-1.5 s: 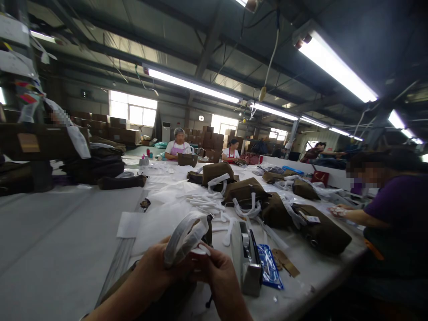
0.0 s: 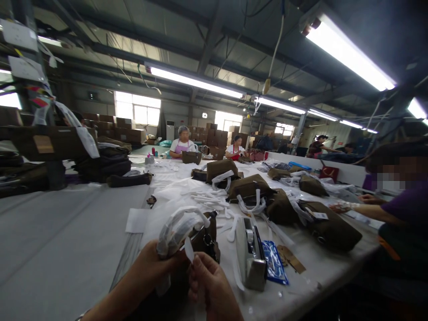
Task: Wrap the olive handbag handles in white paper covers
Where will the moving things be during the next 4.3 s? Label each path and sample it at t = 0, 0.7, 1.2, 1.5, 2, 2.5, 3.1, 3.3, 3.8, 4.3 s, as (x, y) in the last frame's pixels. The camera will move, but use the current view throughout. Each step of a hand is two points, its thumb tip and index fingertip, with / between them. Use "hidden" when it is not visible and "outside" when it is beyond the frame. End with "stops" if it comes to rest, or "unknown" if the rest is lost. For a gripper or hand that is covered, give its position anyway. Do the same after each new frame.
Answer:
olive handbag with white-wrapped handles: (182, 272) (184, 273) (180, 273) (182, 285) (168, 313) outside outside outside outside (183, 300)
white serrated paper strip: (191, 257) (190, 256) (201, 282) (206, 286) (192, 258) (188, 233) (191, 234) (187, 232) (175, 232) (183, 280)
left hand: (190, 249)/(183, 257) (189, 242)/(183, 240) (182, 238)/(191, 220) (172, 237)/(177, 224) (177, 218)/(177, 227) (184, 226)/(181, 220) (177, 242)/(188, 238) (181, 235)/(183, 221) (172, 210)/(165, 190) (187, 256)/(190, 232)
right hand: (199, 254)/(191, 261) (194, 256)/(191, 257) (194, 238)/(188, 237) (194, 250)/(194, 254) (200, 267)/(192, 259) (192, 247)/(185, 244) (190, 233)/(184, 240) (187, 235)/(193, 232) (189, 260)/(178, 259) (225, 278)/(219, 270)

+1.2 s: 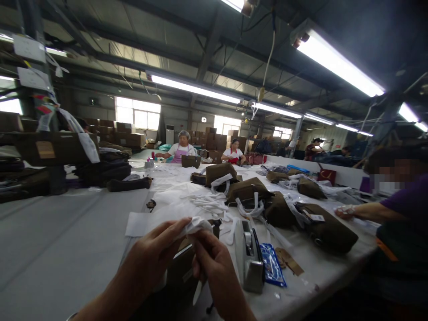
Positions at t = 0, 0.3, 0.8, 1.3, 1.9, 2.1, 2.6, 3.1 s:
olive handbag with white-wrapped handles: (179, 272) (181, 282) (168, 307) outside outside outside (162, 320) (181, 298)
white serrated paper strip: (199, 281) (204, 284) (191, 256) (187, 233) (190, 233) (186, 231) (175, 231) (182, 278)
left hand: (181, 239)/(190, 221) (171, 236)/(176, 225) (176, 218)/(176, 227) (183, 225)/(180, 221) (176, 240)/(187, 236) (180, 234)/(182, 221) (172, 210)/(166, 193) (186, 255)/(188, 233)
right hand: (193, 238)/(187, 238) (192, 249)/(193, 254) (198, 264)/(190, 258) (190, 244)/(184, 242) (188, 232)/(183, 239) (186, 234)/(191, 231) (188, 258)/(177, 257) (222, 278)/(216, 269)

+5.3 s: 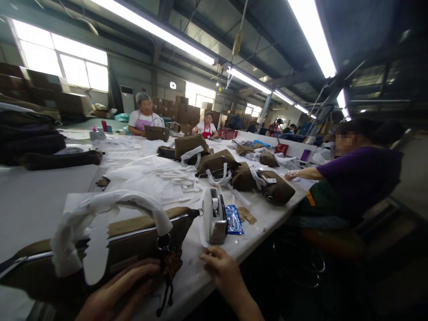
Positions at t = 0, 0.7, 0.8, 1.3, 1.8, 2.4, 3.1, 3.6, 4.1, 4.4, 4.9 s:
olive handbag with white-wrapped handles: (110, 259) (106, 256) (107, 256) (105, 256) (104, 257) (103, 258) (111, 249) stops
left hand: (150, 288)/(157, 269) (152, 288)/(158, 271) (152, 287)/(159, 270) (151, 286)/(159, 270) (151, 286)/(158, 269) (150, 285)/(158, 268) (155, 279)/(162, 261) unknown
right hand: (210, 263)/(199, 257) (209, 254)/(200, 252) (208, 253)/(199, 251) (203, 245)/(200, 246) (205, 246)/(199, 244) (206, 246)/(200, 246) (194, 261)/(188, 267) (196, 280)/(186, 287) (187, 291)/(184, 272) (187, 268)/(182, 272) (175, 268)/(170, 272)

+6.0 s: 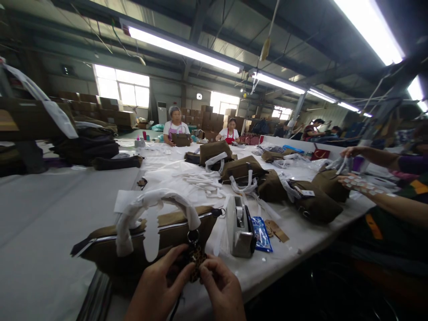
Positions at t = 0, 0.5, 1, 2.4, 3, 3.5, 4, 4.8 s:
left hand: (190, 263)/(190, 247) (189, 267)/(189, 251) (190, 269)/(189, 253) (175, 243)/(176, 243) (184, 243)/(183, 251) (196, 259)/(204, 257) (199, 260)/(204, 260) (199, 260)/(204, 253)
right hand: (203, 267)/(200, 273) (217, 253)/(212, 254) (215, 254)/(210, 254) (217, 248)/(212, 247) (227, 255)/(224, 251) (213, 254)/(210, 252) (204, 259)/(204, 258) (205, 259)/(202, 259)

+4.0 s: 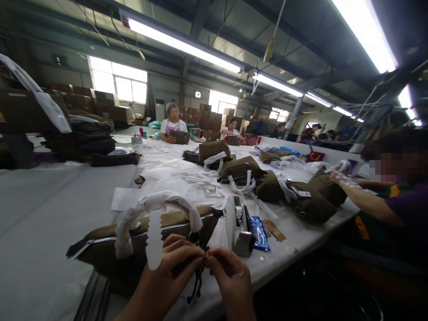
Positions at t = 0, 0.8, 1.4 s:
left hand: (201, 259)/(207, 259) (201, 259)/(206, 252) (197, 259)/(201, 252)

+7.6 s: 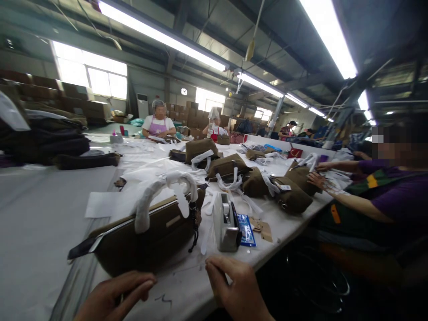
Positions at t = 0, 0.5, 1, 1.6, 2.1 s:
brown cardboard hang tag: (220, 261) (169, 292) (164, 279) (160, 266) (143, 265)
left hand: (153, 287)/(156, 290) (142, 256)/(149, 247) (125, 217)/(135, 203) (116, 232)/(121, 227) (129, 243)/(132, 239)
right hand: (210, 264)/(204, 264) (179, 255)/(177, 259) (153, 215)/(147, 213) (163, 251)/(158, 240) (150, 260)/(159, 245)

